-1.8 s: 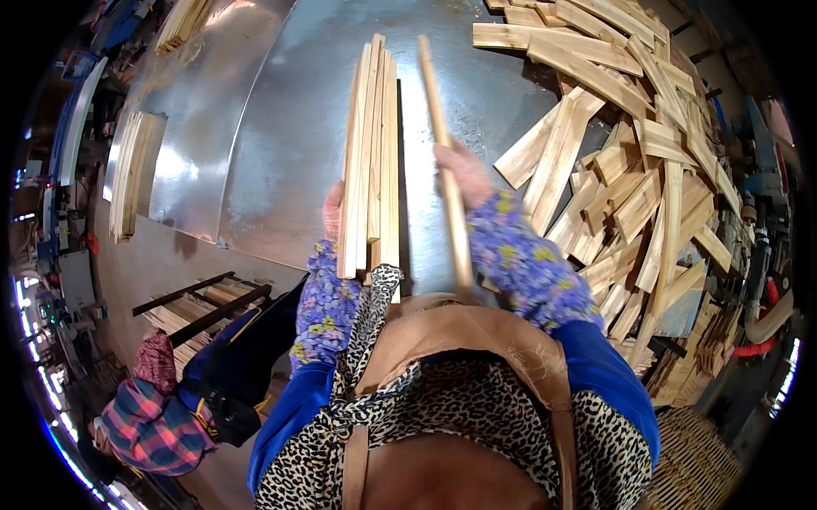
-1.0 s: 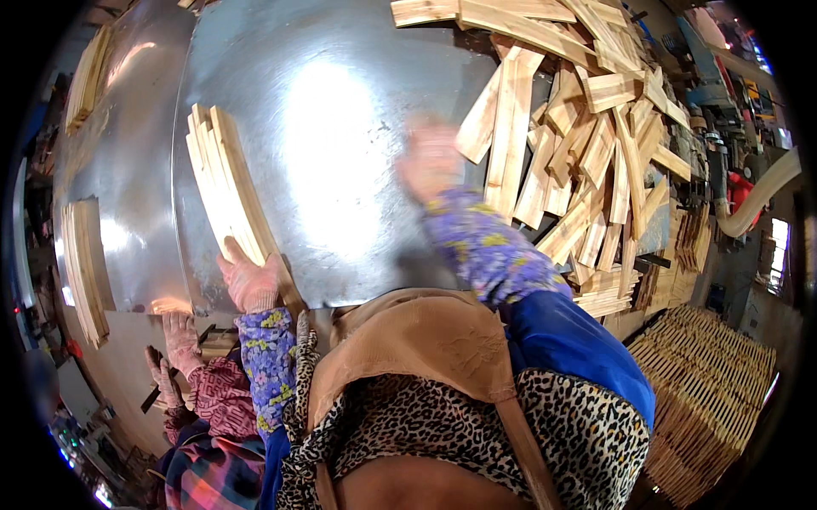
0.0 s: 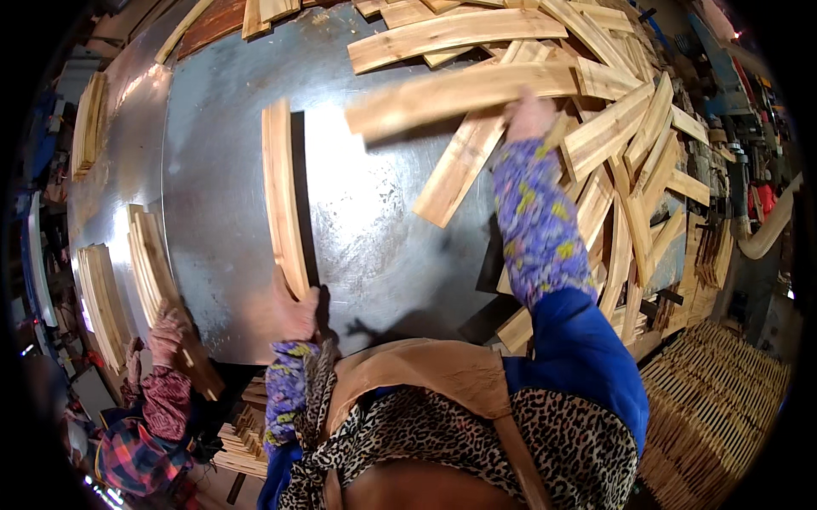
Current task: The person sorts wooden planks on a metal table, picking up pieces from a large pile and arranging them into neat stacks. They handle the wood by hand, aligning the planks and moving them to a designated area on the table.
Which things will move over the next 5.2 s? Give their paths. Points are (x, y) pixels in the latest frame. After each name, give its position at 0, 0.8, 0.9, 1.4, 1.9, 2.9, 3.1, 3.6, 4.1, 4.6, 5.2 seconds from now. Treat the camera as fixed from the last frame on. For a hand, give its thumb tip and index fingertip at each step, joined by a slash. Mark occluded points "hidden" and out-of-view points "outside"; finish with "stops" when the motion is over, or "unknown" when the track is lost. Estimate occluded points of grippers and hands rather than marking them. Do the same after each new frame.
bundle of wooden planks: (285, 204) (282, 223) (283, 223) (270, 199) (297, 184) (320, 199) (296, 248) (300, 282) (311, 294) (314, 297) (250, 280)
wooden plank: (466, 153) (414, 154) (393, 158) outside outside outside hidden hidden hidden hidden hidden
wooden plank: (453, 36) (453, 36) (453, 36) (453, 36) (319, 106) hidden hidden hidden hidden hidden hidden
wooden plank: hidden hidden hidden hidden hidden (444, 105) (380, 136) (339, 255) hidden hidden hidden
wooden plank: hidden hidden hidden hidden hidden (408, 205) (408, 205) (408, 205) (440, 203) hidden hidden
left hand: (318, 289)/(285, 265) (326, 292)/(319, 273) (325, 292)/(318, 273) (317, 289)/(322, 274) (307, 243)/(323, 230) (296, 228)/(339, 229) (283, 258)/(335, 253) (294, 275)/(345, 265) (290, 291)/(349, 275) (311, 296)/(349, 273) (323, 321)/(272, 299)
right hand: (517, 85)/(516, 94) (390, 195)/(396, 191) (371, 200)/(371, 198) (322, 20)/(338, 14) (344, 159)/(358, 154) (461, 151)/(489, 117) (389, 163)/(398, 171) (450, 232)/(484, 185) (503, 269)/(513, 219) (460, 224)/(474, 180) (296, 310)/(308, 271)

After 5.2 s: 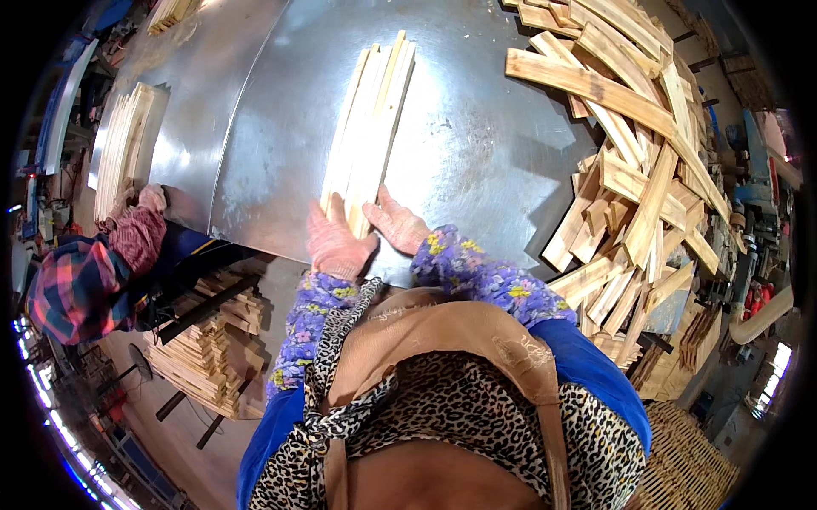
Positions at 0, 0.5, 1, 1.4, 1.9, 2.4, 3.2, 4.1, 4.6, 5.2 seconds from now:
bundle of wooden planks: (370, 134) (299, 121) (240, 38) (240, 38) (240, 38) (240, 38) hidden hidden hidden hidden
bundle of wooden planks: (587, 87) (520, 65) (485, 78) (499, 72) (479, 86) (486, 90) (481, 123) (475, 116) (471, 123) (406, 83)
wooden plank: hidden hidden (595, 90) (522, 84) hidden hidden hidden hidden hidden hidden
wooden plank: hidden (618, 30) (618, 30) (618, 30) (574, 47) hidden hidden hidden hidden hidden
long wooden plank: hidden hidden hidden hidden hidden hidden (638, 116) (638, 116) (514, 64) outside
left hand: (377, 234)/(332, 196) (277, 248)/(243, 218) (409, 159)/(404, 129) (447, 118)/(477, 129) (430, 119)/(467, 140) (431, 123)/(479, 140) (425, 167)/(449, 180) (432, 177)/(447, 184) (409, 172)/(423, 180) (364, 199)/(334, 148)
right hand: (360, 210)/(377, 185) (535, 62)/(528, 69) (604, 103)/(602, 79) (530, 109)/(536, 99) (557, 92)/(578, 86) (631, 125)/(597, 125) (593, 115)/(580, 122) (603, 66)/(593, 77) (468, 194)/(454, 186) (632, 130)/(654, 142)

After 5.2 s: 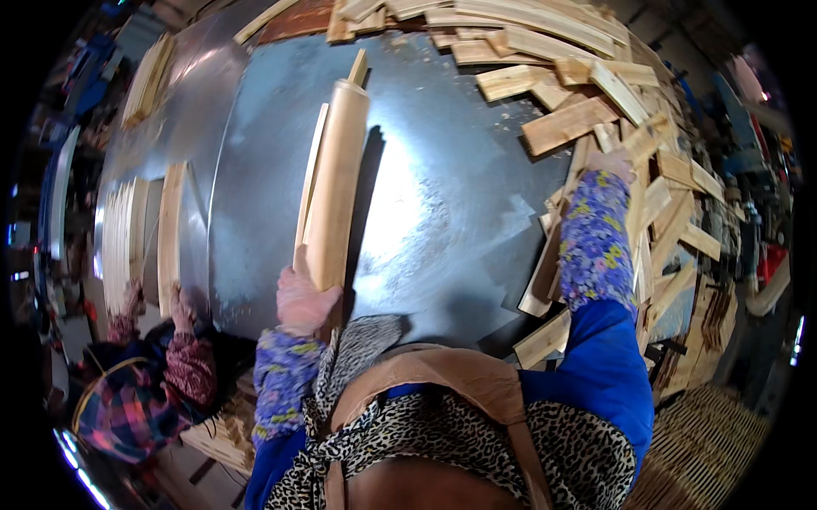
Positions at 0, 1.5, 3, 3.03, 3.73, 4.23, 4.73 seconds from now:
bundle of wooden planks: (332, 191) (338, 270) stops
long wooden plank: (356, 70) (316, 147) (316, 147) (316, 147) (316, 147) (316, 147) hidden
wooden plank: hidden (643, 238) (389, 284) (389, 284) hidden hidden hidden
wooden plank: hidden hidden (524, 220) (507, 220) (405, 211) (455, 211) (309, 228)
bundle of wooden planks: hidden hidden hidden hidden hidden (608, 141) (544, 152)
left hand: (334, 290)/(297, 247) (402, 281)/(374, 248) (515, 283)/(506, 253) (502, 274)/(505, 252) (400, 269)/(428, 244) (457, 220)/(450, 217) (320, 268)/(301, 258)
right hand: (598, 148)/(624, 153) (602, 245)/(625, 237) (583, 228)/(573, 231) (586, 219)/(575, 220) (503, 213)/(521, 200) (485, 216)/(480, 213) (550, 152)/(537, 158)

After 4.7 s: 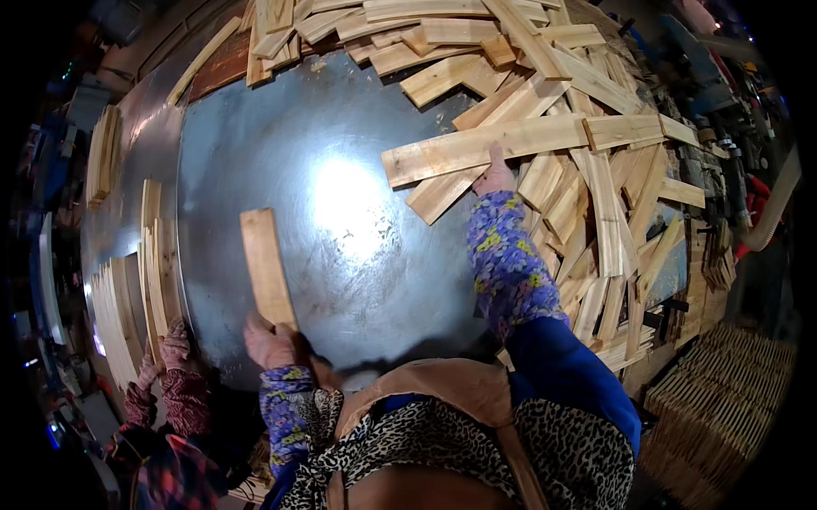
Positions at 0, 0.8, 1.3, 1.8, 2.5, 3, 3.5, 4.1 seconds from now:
wooden plank: (271, 280) (248, 325) (248, 325) (248, 325) (248, 325) (248, 325) (248, 325) hidden
bundle of wooden planks: (485, 147) (380, 208) (373, 208) (387, 217) (362, 227) (320, 287) (274, 329) (233, 325)
wooden plank: (449, 189) (405, 244) hidden hidden hidden hidden hidden hidden
wooden plank: hidden (505, 114) (519, 115) (408, 216) hidden hidden hidden hidden
wide pale wooden plank: hidden hidden (587, 71) (587, 71) (468, 82) (466, 208) (378, 264) (147, 103)
left hand: (286, 320)/(268, 314) (377, 260)/(371, 251) (379, 286)/(356, 267) (387, 293)/(358, 273) (352, 301)/(347, 287) (310, 313)/(340, 306) (304, 370)/(298, 350) (264, 381)/(252, 363)
right hand: (494, 144)/(482, 154) (406, 217)/(412, 215) (498, 115)/(513, 128) (393, 321)/(409, 299) (441, 67)/(436, 82) (451, 235)/(458, 224) (400, 301)/(397, 287) (194, 110)/(204, 116)

